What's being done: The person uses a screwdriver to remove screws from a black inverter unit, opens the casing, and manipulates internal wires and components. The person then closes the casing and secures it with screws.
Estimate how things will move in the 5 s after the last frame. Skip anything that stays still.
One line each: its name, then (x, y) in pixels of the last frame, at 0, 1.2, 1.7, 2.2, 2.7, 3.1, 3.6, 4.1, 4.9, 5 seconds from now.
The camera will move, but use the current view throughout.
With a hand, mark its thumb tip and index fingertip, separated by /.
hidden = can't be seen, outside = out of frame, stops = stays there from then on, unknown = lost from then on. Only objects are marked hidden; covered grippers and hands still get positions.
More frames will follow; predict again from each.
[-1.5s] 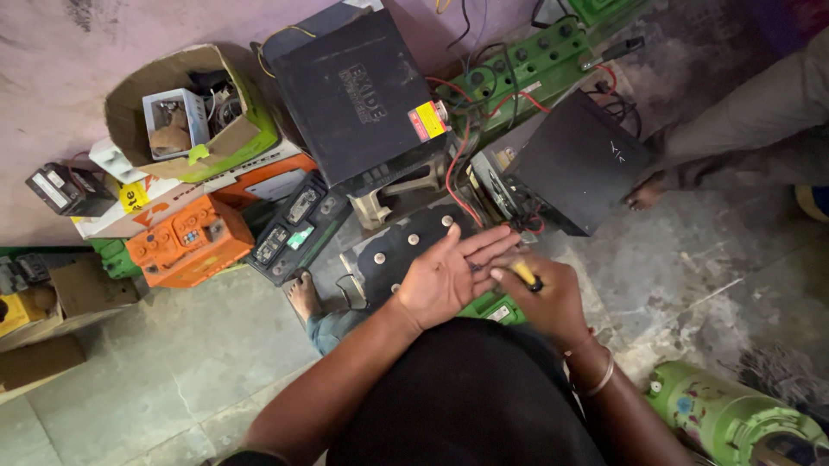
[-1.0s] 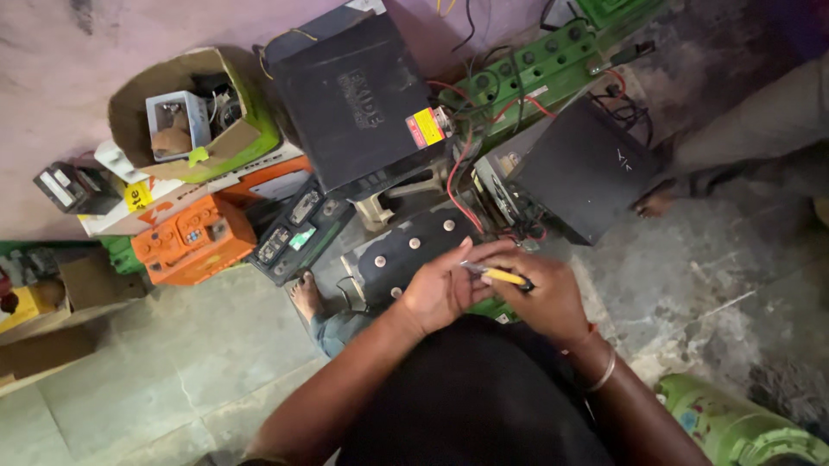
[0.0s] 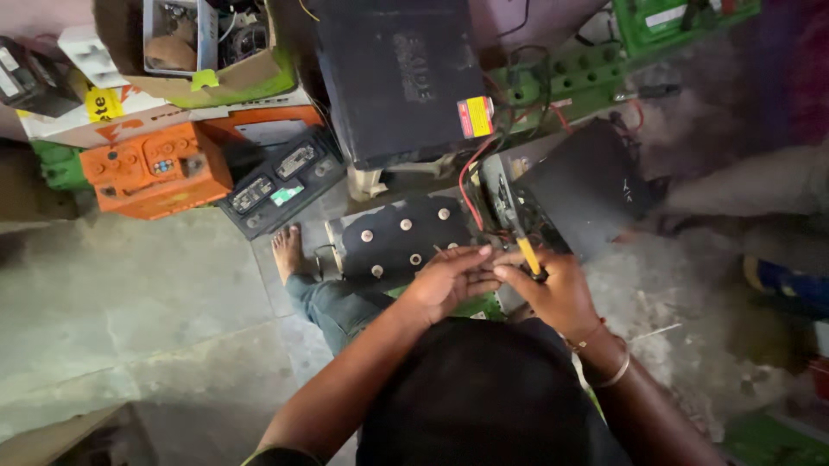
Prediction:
screwdriver with green handle and yellow shaft: (528, 255) (574, 210) (538, 148) (523, 144) (520, 133) (518, 128) (513, 120) (561, 143) (582, 149) (582, 147)
left hand: (484, 249)/(502, 250) (475, 188)/(469, 194) (511, 137)/(506, 94) (504, 139)/(501, 101) (510, 135)/(508, 99) (509, 136)/(509, 101) (509, 135)/(512, 97) (509, 138)/(513, 118) (512, 139)/(510, 122) (511, 138)/(508, 123)
right hand: (502, 270)/(499, 260) (549, 218)/(544, 217) (518, 150)/(513, 149) (502, 145)/(502, 140) (505, 141)/(502, 136) (508, 137)/(507, 128) (509, 127)/(506, 125) (560, 171)/(572, 148) (615, 154)/(634, 143) (615, 152)/(634, 140)

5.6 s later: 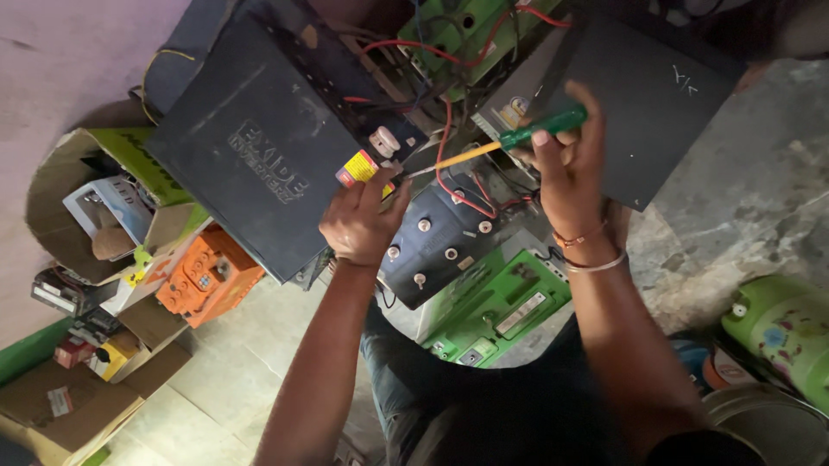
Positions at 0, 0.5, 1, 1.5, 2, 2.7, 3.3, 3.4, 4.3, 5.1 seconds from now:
screwdriver with green handle and yellow shaft: (494, 146) (485, 126) (484, 126) (482, 123) (478, 117) (477, 118) (481, 120) (478, 116) (480, 129) (499, 168)
left hand: (405, 178)/(389, 168) (409, 181)/(392, 170) (409, 179)/(394, 169) (414, 184)/(396, 167) (411, 183)/(394, 169) (414, 183)/(396, 171) (419, 185)/(390, 165) (419, 184)/(390, 162) (422, 186)/(380, 159) (418, 200)/(386, 169)
right hand: (539, 132)/(569, 87) (535, 87)/(537, 56) (524, 81)/(521, 48) (525, 74)/(520, 57) (528, 67)/(518, 37) (518, 72)/(507, 57) (526, 109)/(513, 86) (511, 106)/(501, 79) (504, 127)/(499, 97) (515, 168)/(517, 169)

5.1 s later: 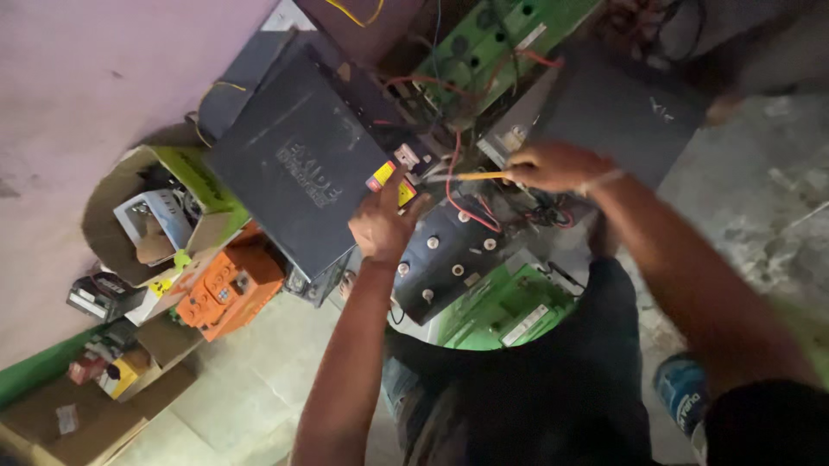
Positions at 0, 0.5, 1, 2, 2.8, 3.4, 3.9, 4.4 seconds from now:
screwdriver with green handle and yellow shaft: (495, 175) (532, 263) (465, 334) (459, 344) (467, 313) (465, 302) (431, 343) (428, 350)
left hand: (427, 198)/(400, 170) (393, 286)/(436, 262) (429, 331)/(443, 290) (439, 319)/(450, 314) (408, 299)/(419, 303) (426, 305)/(438, 305) (360, 290)/(371, 285) (352, 297)/(364, 291)
right hand: (509, 174)/(510, 176) (524, 296)/(529, 280) (468, 371)/(462, 339) (447, 373)/(449, 353) (492, 347)/(481, 309) (458, 335)/(456, 309) (464, 367)/(435, 337) (459, 374)/(432, 343)

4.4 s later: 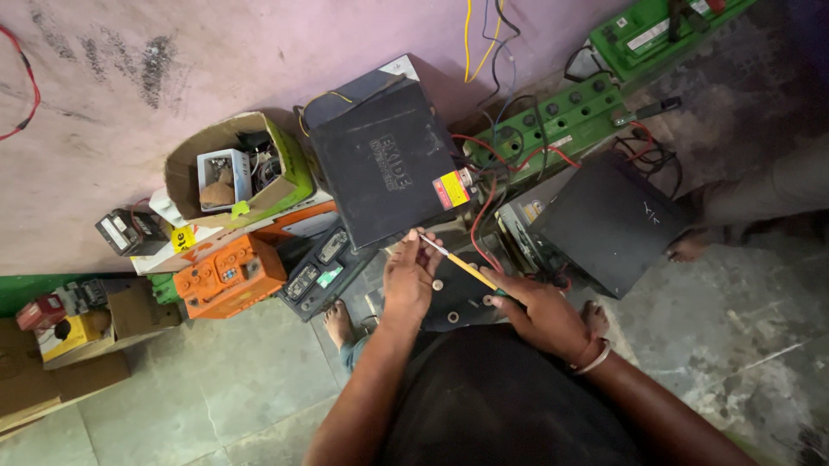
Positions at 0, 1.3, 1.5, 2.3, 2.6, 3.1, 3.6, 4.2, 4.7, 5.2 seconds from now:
screwdriver with green handle and yellow shaft: (474, 273) (554, 286) (567, 279) (537, 107) (502, 83) (490, 64) (488, 57) (485, 59) stops
left hand: (411, 235)/(421, 234) (464, 253)/(473, 250) (470, 243)/(479, 242) (408, 104)/(405, 94) stops
right hand: (494, 302)/(480, 267) (504, 275)/(477, 243) (507, 258)/(484, 231) (487, 108)/(459, 99) (464, 85)/(437, 78) (452, 78)/(426, 80) (444, 75)/(426, 73) (448, 76)/(427, 72) stops

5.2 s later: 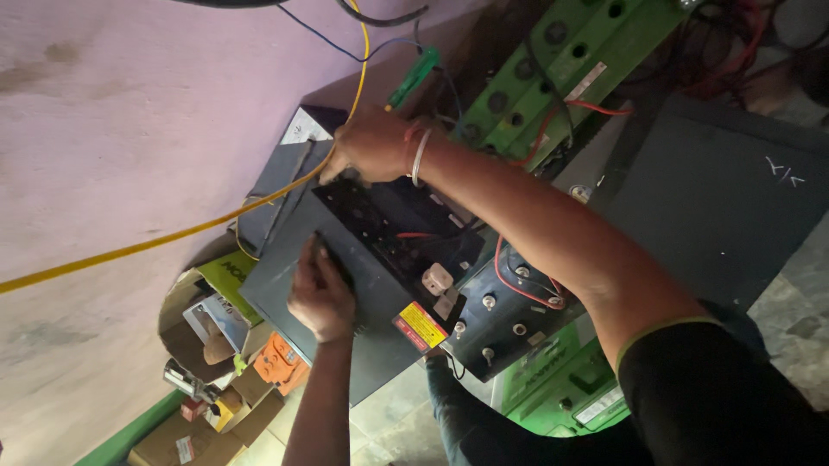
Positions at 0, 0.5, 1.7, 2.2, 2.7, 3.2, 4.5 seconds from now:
right hand: (363, 167)/(323, 182) (352, 171)/(321, 183) (348, 172)/(336, 165) (344, 173)/(346, 166) (344, 178)/(344, 163) (343, 177)/(354, 168) (347, 177)/(345, 171)

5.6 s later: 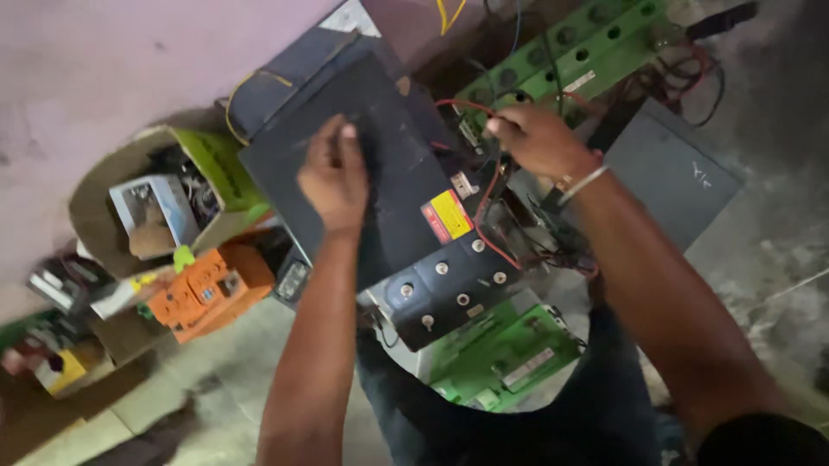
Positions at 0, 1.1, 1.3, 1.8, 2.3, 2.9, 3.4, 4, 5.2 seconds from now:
screwdriver with green handle and yellow shaft: (534, 145) (451, 312) (444, 305) (431, 299) (429, 273) (454, 302) (450, 264) (560, 341) outside
black Exide inverter: (359, 175) (366, 196) (360, 194) (353, 205) (351, 184) (337, 202) (340, 210) (348, 190) (348, 190)
left hand: (345, 130)/(339, 119) (262, 149)/(284, 166) (251, 147)/(278, 150) (225, 167)/(251, 179) (190, 170)/(216, 180) (215, 265)/(224, 243) (253, 294)/(239, 267) (237, 293)/(253, 263) (404, 400)/(419, 358)
right hand: (490, 121)/(494, 129) (486, 217)/(439, 243) (478, 217)/(446, 242) (467, 223)/(452, 239) (472, 202)/(451, 223) (440, 227)/(427, 235) (428, 197)/(431, 216) (586, 247)/(540, 266) outside

